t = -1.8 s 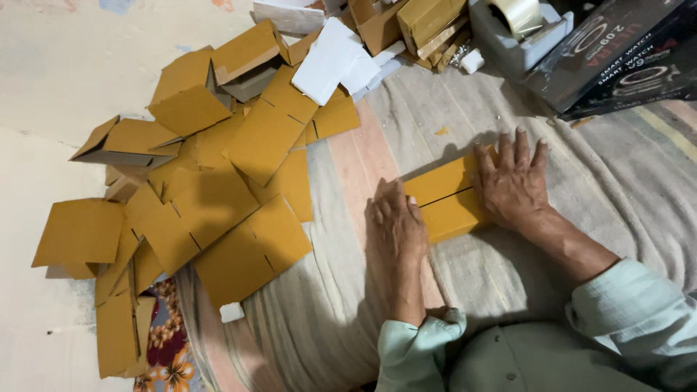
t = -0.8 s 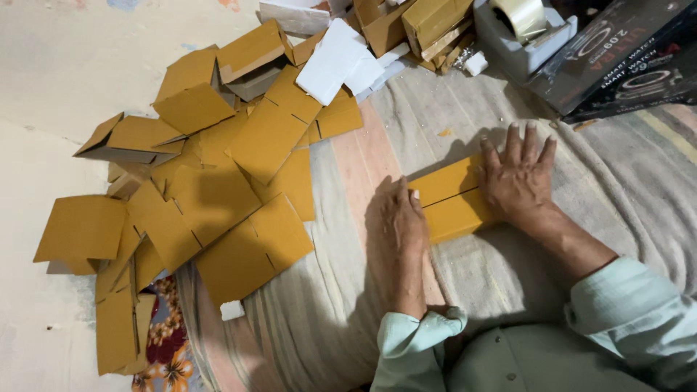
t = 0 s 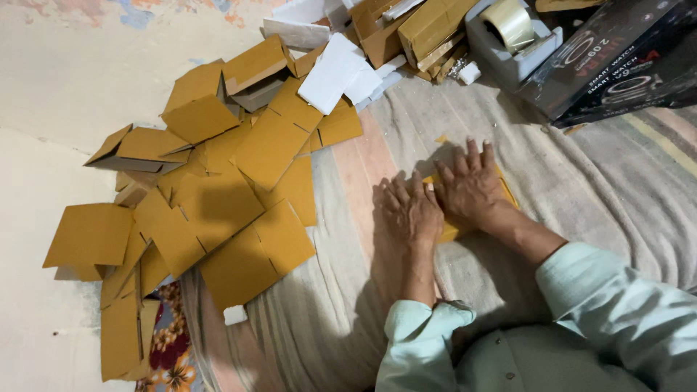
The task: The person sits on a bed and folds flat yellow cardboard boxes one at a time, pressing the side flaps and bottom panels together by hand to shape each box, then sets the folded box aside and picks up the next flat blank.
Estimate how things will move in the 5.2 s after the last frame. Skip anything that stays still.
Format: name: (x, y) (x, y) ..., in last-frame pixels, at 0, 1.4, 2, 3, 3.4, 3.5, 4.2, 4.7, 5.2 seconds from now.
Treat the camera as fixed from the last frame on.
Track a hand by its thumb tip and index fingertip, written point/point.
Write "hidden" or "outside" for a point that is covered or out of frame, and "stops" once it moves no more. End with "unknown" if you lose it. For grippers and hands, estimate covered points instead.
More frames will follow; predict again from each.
left hand: (427, 183)/(411, 167) (421, 175)/(416, 182) (431, 197)/(413, 178) (440, 212)/(430, 187) (445, 247)/(420, 207) (450, 243)/(433, 201) (450, 240)/(433, 202) (437, 184)/(422, 168) (420, 199)/(409, 184)
right hand: (439, 182)/(438, 152) (434, 175)/(443, 171) (448, 189)/(452, 150) (458, 216)/(454, 178) (466, 238)/(460, 181) (455, 246)/(446, 192) (464, 238)/(458, 184) (438, 194)/(446, 163) (483, 192)/(513, 163)

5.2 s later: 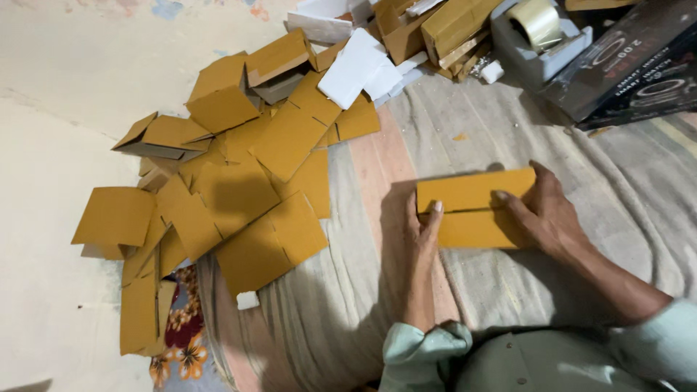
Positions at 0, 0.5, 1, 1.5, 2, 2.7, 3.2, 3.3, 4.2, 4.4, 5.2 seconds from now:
yellow cardboard box: (477, 210) (344, 277) hidden hidden hidden hidden hidden hidden hidden hidden hidden
yellow cardboard box: (352, 122) (352, 122) (352, 122) (356, 117) (430, 157) (497, 195) (476, 192) (470, 190) (464, 200) (464, 203) (470, 209)
left hand: (435, 197)/(424, 182) (397, 215)/(405, 195) (376, 181)/(383, 169) (340, 114)/(352, 111) (449, 206)/(465, 216) (413, 239)/(395, 230) (383, 236)/(388, 221) (382, 232)/(386, 215) (387, 211)/(398, 184) (426, 205)/(404, 183) (397, 236)/(405, 189)
right hand: (500, 193)/(532, 165) (405, 221)/(392, 210) (455, 254)/(442, 244) (467, 255)/(465, 246) (493, 206)/(515, 173) (586, 188)/(594, 160) (545, 179)/(550, 140) (541, 174)/(543, 138) (503, 161)/(504, 143) (488, 176)/(493, 152) (522, 181)/(491, 155)

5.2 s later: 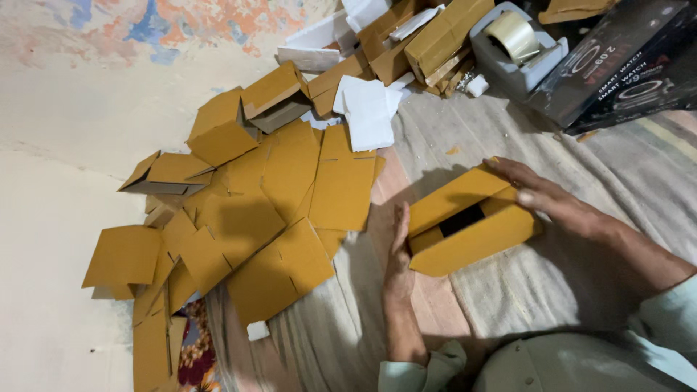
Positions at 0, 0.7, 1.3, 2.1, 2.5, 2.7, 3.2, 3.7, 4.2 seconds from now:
yellow cardboard box: (470, 221) (476, 208) (486, 207) (475, 207) (479, 208) (475, 213) stops
left hand: (401, 253)/(405, 206) (419, 207)/(415, 185) (414, 212)/(413, 192) (453, 200)/(443, 182) (451, 192)/(447, 187) (450, 188)/(445, 190) (450, 184)/(444, 193) (447, 183)/(441, 193) (452, 194)/(428, 183)
right hand: (519, 189)/(486, 166) (505, 173)/(497, 135) (431, 224)/(424, 186) (470, 196)/(463, 160) (464, 191)/(461, 176) (471, 183)/(480, 171) (462, 191)/(481, 177) (476, 179)/(487, 169) (486, 176)/(489, 142)

